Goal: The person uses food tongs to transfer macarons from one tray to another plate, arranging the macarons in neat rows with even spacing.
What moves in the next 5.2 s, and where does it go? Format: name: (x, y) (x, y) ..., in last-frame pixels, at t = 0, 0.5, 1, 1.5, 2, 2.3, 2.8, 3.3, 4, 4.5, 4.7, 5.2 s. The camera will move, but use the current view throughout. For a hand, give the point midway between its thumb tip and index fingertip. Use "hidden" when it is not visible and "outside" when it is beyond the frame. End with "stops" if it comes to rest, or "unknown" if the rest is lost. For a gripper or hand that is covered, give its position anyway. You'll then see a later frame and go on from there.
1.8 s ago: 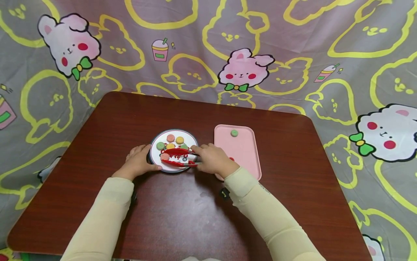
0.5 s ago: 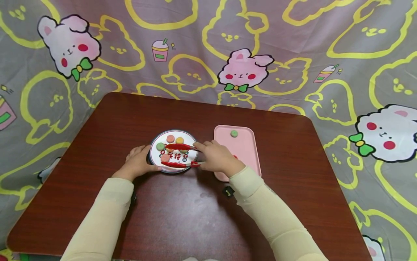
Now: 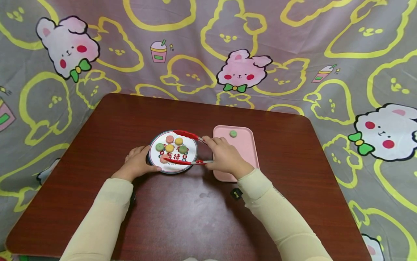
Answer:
red food tongs: (194, 151) (207, 143) (221, 141) (230, 139) (237, 140) (240, 141) (244, 142) (248, 142) stops
right hand: (205, 151) (217, 146) (230, 144) (238, 143) (245, 143) (249, 144) (253, 145) (255, 145) stops

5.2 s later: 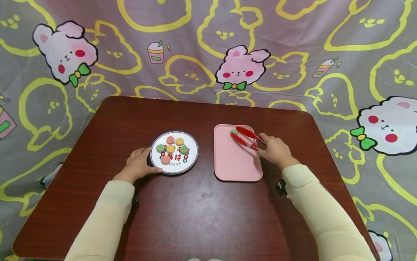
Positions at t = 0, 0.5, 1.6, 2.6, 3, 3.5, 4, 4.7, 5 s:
red food tongs: (251, 140) (251, 141) (251, 141) (245, 140) (242, 142) (235, 146) (230, 149) (220, 152) (216, 154)
green macaron: (234, 132) (235, 132) (233, 130) (226, 130) (222, 131) (215, 137) (208, 140) (199, 145) (194, 147)
right hand: (259, 143) (259, 144) (260, 144) (255, 143) (252, 146) (246, 150) (241, 153) (233, 157) (228, 157)

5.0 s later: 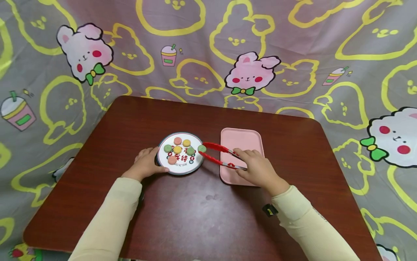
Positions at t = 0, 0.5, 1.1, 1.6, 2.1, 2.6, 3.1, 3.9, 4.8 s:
red food tongs: (223, 157) (217, 159) (210, 161) (206, 162) stops
green macaron: (202, 149) (195, 153) (190, 157) (186, 158) (184, 161) stops
right hand: (235, 161) (229, 163) (221, 163) (218, 163) (214, 163) (213, 162) (212, 161) (213, 160) (217, 160)

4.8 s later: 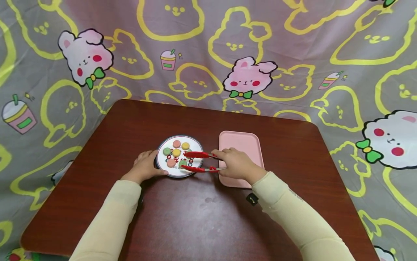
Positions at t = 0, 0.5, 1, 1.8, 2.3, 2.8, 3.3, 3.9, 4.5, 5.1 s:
red food tongs: (205, 162) (209, 161) (216, 157) (237, 151) (255, 149) (271, 151) (283, 151) (291, 155) (293, 159) (294, 159)
right hand: (216, 162) (221, 162) (227, 162) (246, 156) (262, 156) (276, 156) (286, 156) (293, 159) (297, 164) (297, 165)

